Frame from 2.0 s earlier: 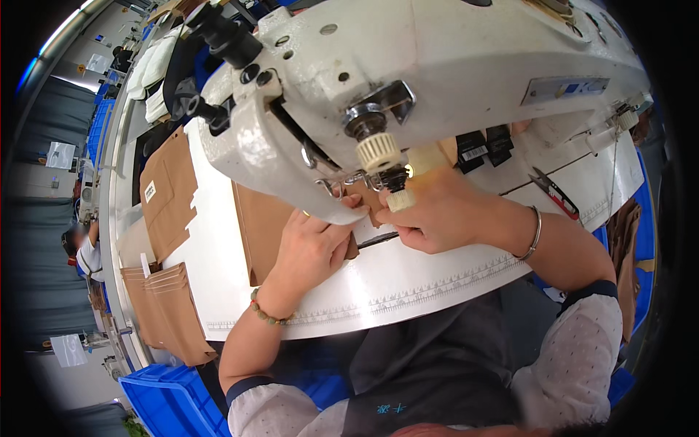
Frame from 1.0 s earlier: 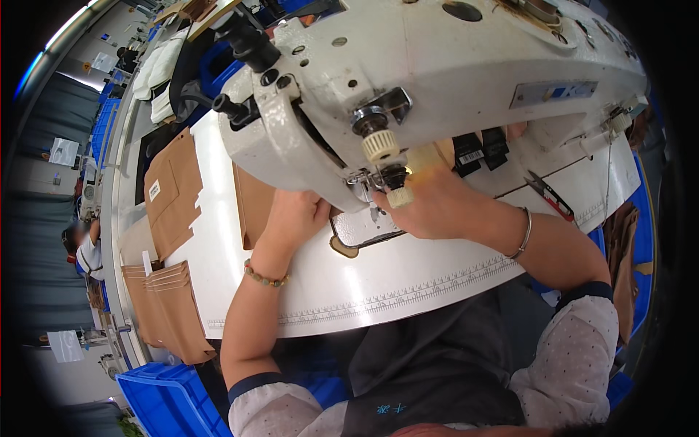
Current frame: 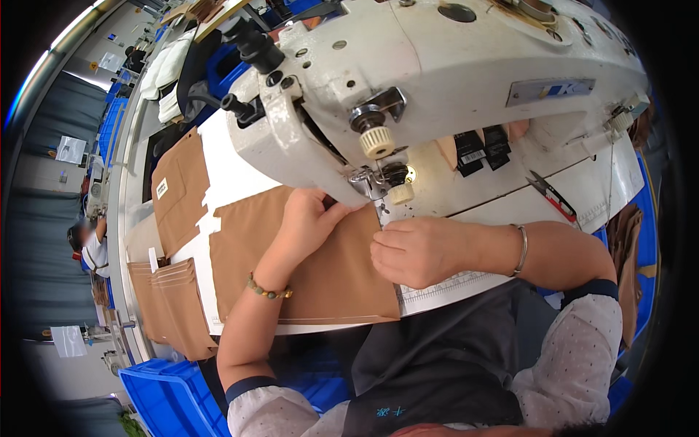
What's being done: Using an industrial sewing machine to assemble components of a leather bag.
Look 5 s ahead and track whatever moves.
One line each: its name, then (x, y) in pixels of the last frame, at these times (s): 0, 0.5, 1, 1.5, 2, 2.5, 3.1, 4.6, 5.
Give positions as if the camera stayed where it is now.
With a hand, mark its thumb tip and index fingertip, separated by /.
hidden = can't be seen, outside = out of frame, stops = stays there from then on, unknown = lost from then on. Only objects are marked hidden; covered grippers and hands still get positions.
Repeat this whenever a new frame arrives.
brown fabric bag lining: (315, 262) (318, 264) (315, 251) (287, 245) (304, 248) (305, 249) (305, 242) (260, 201) (269, 207)
left hand: (357, 204)/(345, 205) (360, 187)/(347, 182) (357, 178)/(361, 162) (366, 230)/(350, 202) (376, 296)/(379, 300) (382, 305)/(378, 304) (389, 295)/(385, 273) (365, 211)/(354, 191) (362, 220)/(370, 210)
right hand: (396, 266)/(399, 261) (400, 260)/(404, 253) (403, 248)/(404, 242) (413, 275)/(418, 270) (411, 298)/(404, 292) (414, 301)/(405, 296) (422, 308)/(424, 302) (390, 205)/(383, 201) (399, 206)/(393, 201)

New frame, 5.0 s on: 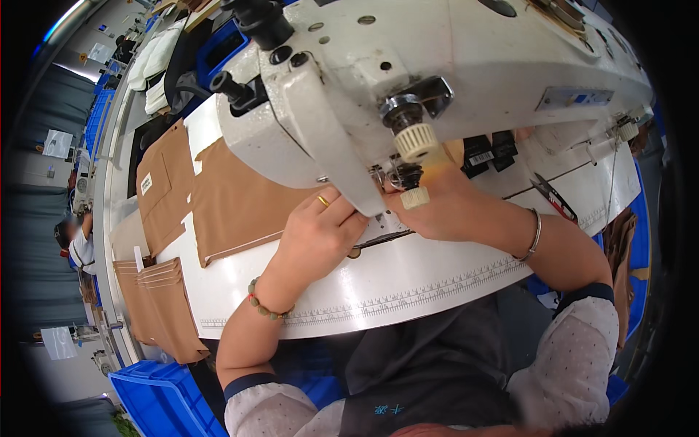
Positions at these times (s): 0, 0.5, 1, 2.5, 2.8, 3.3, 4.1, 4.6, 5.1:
brown fabric bag lining: (260, 205) (262, 205) (253, 198) (274, 336) (325, 306) (339, 349) (330, 359) (249, 311) (298, 242)
left hand: (359, 220)/(369, 209) (359, 227)/(370, 212) (346, 207)/(359, 195) (165, 345)/(152, 357) (284, 298)/(266, 286) (321, 323)/(318, 313) (294, 308)/(305, 303) (260, 236)/(262, 229) (361, 191)/(356, 184)
right hand: (398, 205)/(393, 200) (405, 215)/(402, 212) (402, 199)/(390, 196) (380, 282)/(334, 273) (404, 326)/(384, 308) (351, 299)/(337, 257) (385, 342)/(359, 339) (331, 314)/(322, 304) (391, 263)/(394, 254)

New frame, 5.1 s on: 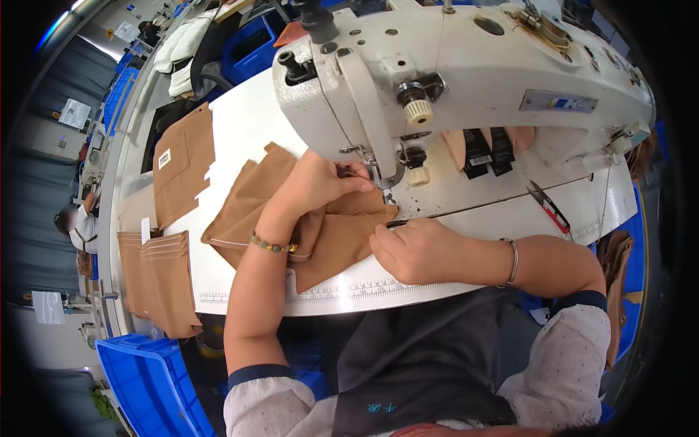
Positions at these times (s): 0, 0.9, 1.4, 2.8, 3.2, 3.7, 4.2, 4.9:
brown fabric bag lining: (306, 224) (313, 216) (330, 218) (271, 181) (264, 175) (208, 158) (275, 226) (301, 257)
left hand: (369, 183)/(365, 177) (361, 159)/(363, 139) (357, 172)/(349, 148) (356, 164)/(354, 158) (325, 145)/(329, 134) (143, 151)/(138, 156) (323, 242)/(314, 235) (291, 253)/(292, 254)
right hand: (391, 252)/(395, 244) (398, 237)/(398, 223) (399, 235)/(391, 217) (396, 213)/(399, 208) (398, 212)/(403, 208) (402, 215)/(391, 194) (399, 208)/(387, 190) (350, 257)/(349, 250)

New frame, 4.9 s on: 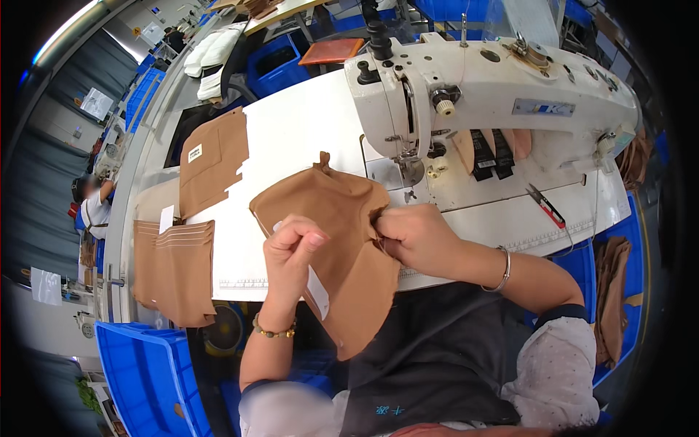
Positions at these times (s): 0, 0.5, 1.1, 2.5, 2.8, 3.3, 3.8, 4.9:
brown fabric bag lining: (333, 240) (345, 245) (357, 254) (326, 259) (345, 274) (351, 279) (349, 276) (279, 266)
left hand: (326, 235)/(325, 237) (356, 271)/(343, 265) (367, 286)/(345, 273) (219, 265)/(213, 274) (301, 299)/(306, 240) (335, 255)/(334, 260) (333, 251)/(331, 251) (300, 198)/(295, 194)
right hand: (377, 243)/(377, 236) (378, 257)/(377, 248) (374, 276)/(376, 258) (412, 258)/(420, 251) (414, 270)/(423, 265) (402, 293)/(413, 273) (404, 255)/(406, 254) (359, 282)/(353, 266)

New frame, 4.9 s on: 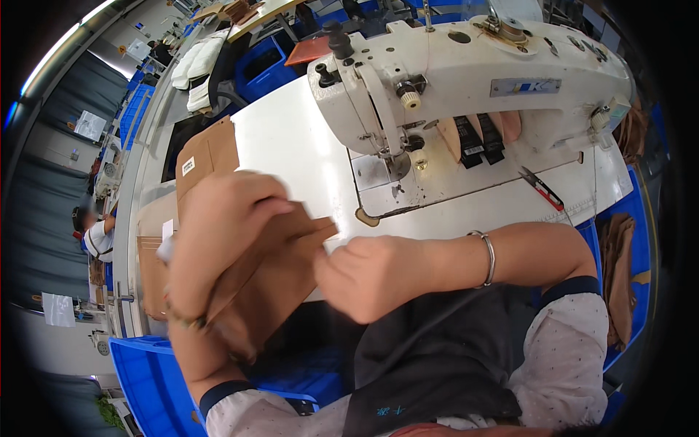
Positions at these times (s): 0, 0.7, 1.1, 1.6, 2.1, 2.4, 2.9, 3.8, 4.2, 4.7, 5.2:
brown fabric bag lining: (268, 273) (327, 227) (333, 221) (327, 221) (312, 207) (315, 206) (312, 199) (311, 194) (311, 193) (313, 195) (303, 189)
left hand: (282, 206)/(277, 203) (369, 183)/(361, 173) (372, 176)/(368, 158) (359, 172)/(357, 157) (375, 220)/(374, 208) (369, 225)/(376, 209) (371, 212)/(381, 193) (368, 210)/(380, 195) (369, 212)/(382, 197) (376, 221)/(385, 201) (369, 198)/(376, 181)
right hand: (347, 282)/(339, 267) (403, 243)/(400, 227) (403, 229)/(399, 213) (405, 225)/(402, 209) (404, 224)/(406, 217) (407, 224)/(405, 216) (405, 206)/(407, 201) (406, 202)/(405, 196) (406, 205)/(410, 202) (406, 206)/(412, 206) (406, 199)/(410, 199)

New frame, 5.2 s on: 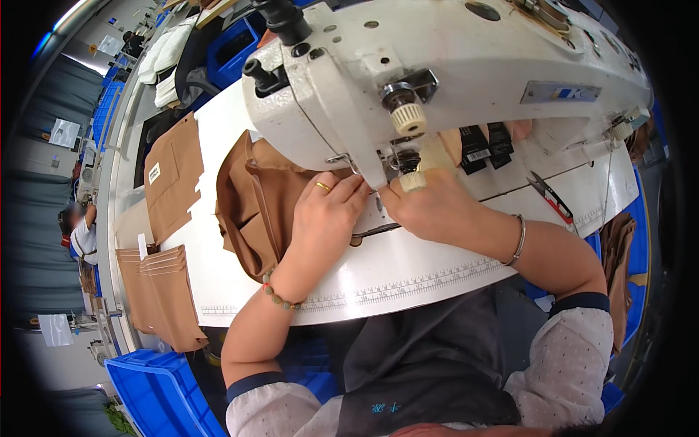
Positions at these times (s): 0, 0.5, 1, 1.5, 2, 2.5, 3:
brown fabric bag lining: (275, 197) (273, 192) (271, 195) (269, 263) (289, 260) (313, 281) (369, 267)
left hand: (354, 203)/(362, 182) (346, 189)/(363, 169) (345, 195)/(364, 166) (205, 307)/(187, 293) (241, 298)/(231, 278) (195, 285)/(204, 277) (264, 248)/(253, 231)
right hand: (398, 204)/(403, 204) (397, 202)/(401, 202) (399, 200)/(402, 198) (350, 232)/(354, 226) (336, 236)/(331, 231) (445, 230)/(436, 237) (461, 281)/(472, 259)

